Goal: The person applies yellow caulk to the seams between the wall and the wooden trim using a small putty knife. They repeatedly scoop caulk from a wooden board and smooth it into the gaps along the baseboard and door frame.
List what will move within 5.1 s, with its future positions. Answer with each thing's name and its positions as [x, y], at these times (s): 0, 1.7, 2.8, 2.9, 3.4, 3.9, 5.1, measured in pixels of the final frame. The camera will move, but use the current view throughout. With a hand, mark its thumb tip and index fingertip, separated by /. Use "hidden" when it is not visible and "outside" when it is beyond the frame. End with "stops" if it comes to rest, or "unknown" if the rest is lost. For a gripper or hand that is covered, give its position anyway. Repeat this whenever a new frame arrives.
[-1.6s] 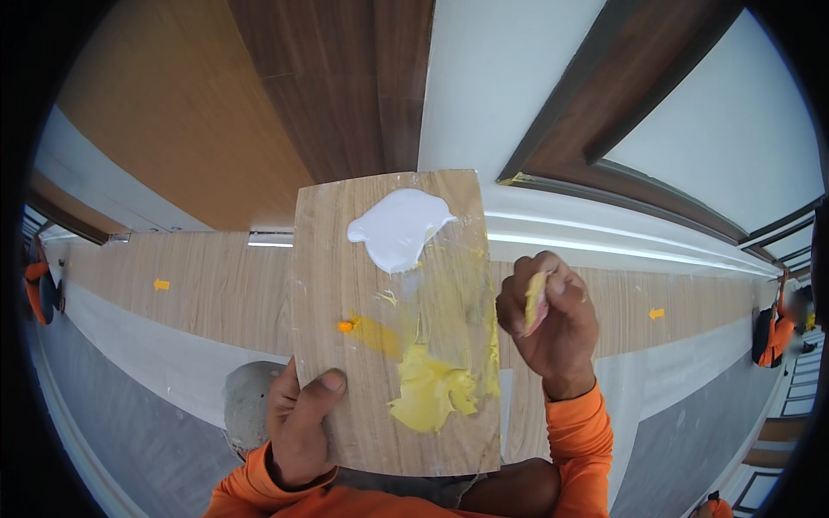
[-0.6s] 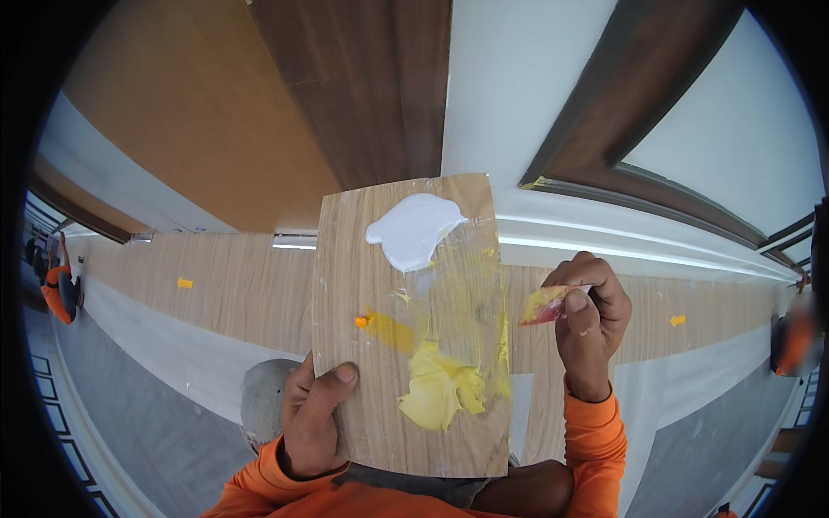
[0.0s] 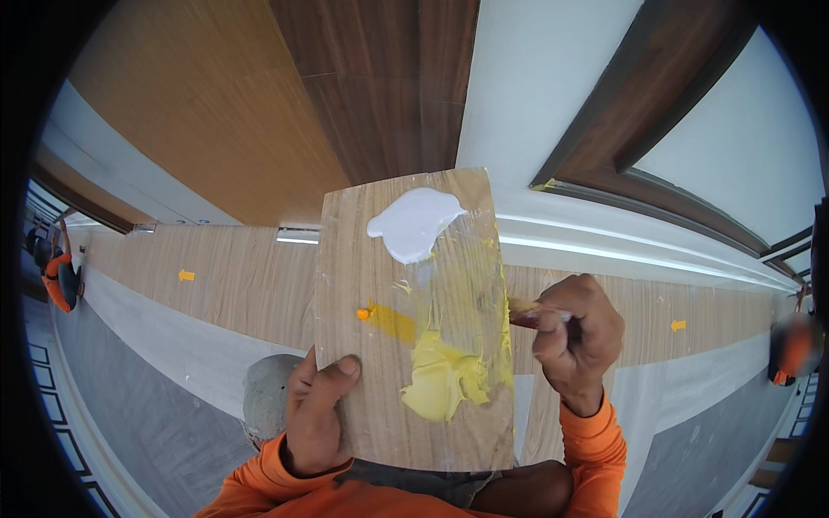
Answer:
wooden mixing board: [414, 321] [274, 388] [412, 344] [451, 327] [557, 327] [578, 336] [567, 322]
small red putty scraper card: [534, 312] hidden [620, 293] [617, 282] [645, 284] [661, 284] [648, 257]
left hand: [348, 365]/[362, 328] [236, 411]/[274, 398] [357, 355]/[372, 346] [401, 352]/[405, 343] [564, 345]/[542, 340] [588, 356]/[567, 350] [575, 339]/[557, 337]

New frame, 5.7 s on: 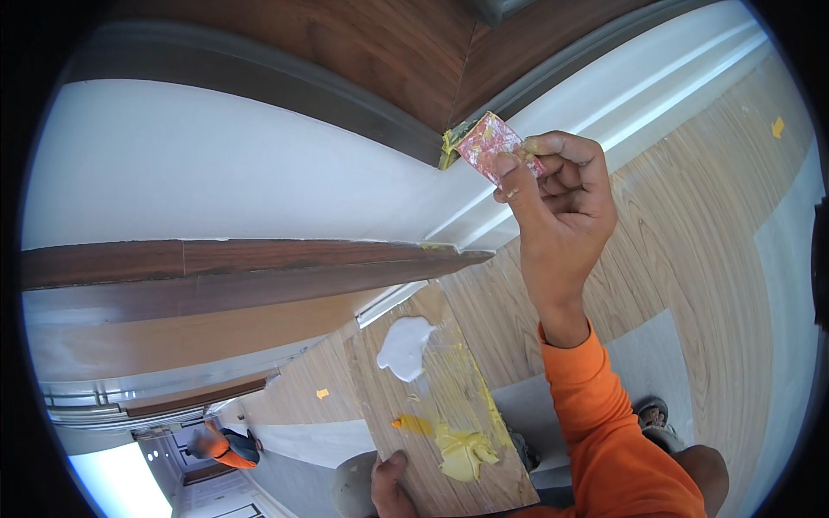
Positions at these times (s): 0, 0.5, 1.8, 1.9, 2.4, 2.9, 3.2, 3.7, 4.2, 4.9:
wooden mixing board: [433, 401] [422, 398] [432, 508] outside outside outside [359, 439] [405, 372] [398, 385] [411, 441]
small red putty scraper card: [496, 150] [473, 181] [634, 241] hidden hidden hidden [307, 433] [420, 367] [404, 384] [427, 458]
left hand: [394, 455]/[419, 430] [385, 449]/[411, 426] outside outside unknown
right hand: [504, 167]/[533, 146] [482, 184]/[508, 176] [665, 256]/[684, 237] unknown

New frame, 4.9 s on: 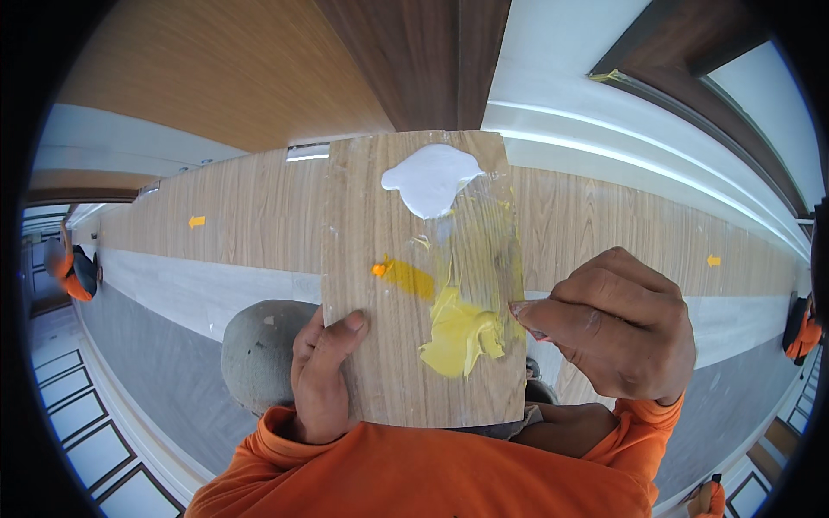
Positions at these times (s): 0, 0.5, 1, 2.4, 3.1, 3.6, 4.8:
wooden mixing board: [425, 272] [352, 261] [396, 270] hidden hidden [817, 293] hidden
small red putty scraper card: [528, 320] [409, 326] [500, 345] [805, 235] [803, 225] [803, 183] hidden
left hand: [351, 317]/[373, 285] [284, 299]/[312, 272] [325, 311]/[348, 279] unknown
right hand: [552, 336]/[538, 311] [428, 346]/[406, 320] [511, 369]/[508, 338] [807, 236]/[804, 233] [803, 228]/[801, 229] [803, 181]/[803, 189] unknown

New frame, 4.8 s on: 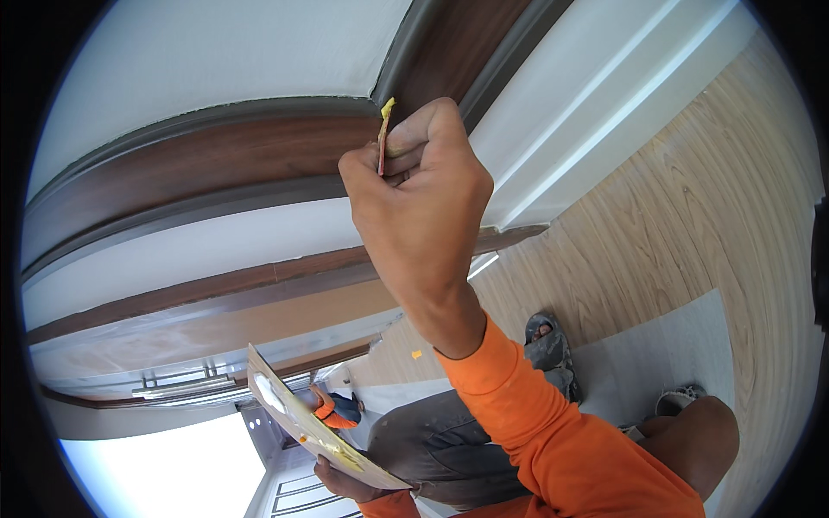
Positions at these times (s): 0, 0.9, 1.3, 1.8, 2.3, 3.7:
wooden mixing board: [308, 427] [310, 424] [303, 422] [301, 427] [293, 434] [315, 400]
small red putty scraper card: [383, 139] [415, 147] [369, 180] [379, 181] [344, 241] [284, 353]
left hand: [319, 459]/[329, 435] [317, 452]/[322, 423] [313, 448]/[320, 419] [313, 454]/[316, 424] [307, 456]/[312, 435] [294, 442]/[296, 413]
right hand: [371, 143]/[395, 151] [403, 152]/[431, 159] [366, 181]/[387, 194] [371, 176]/[393, 196] [341, 232]/[359, 257] [286, 355]/[288, 358]

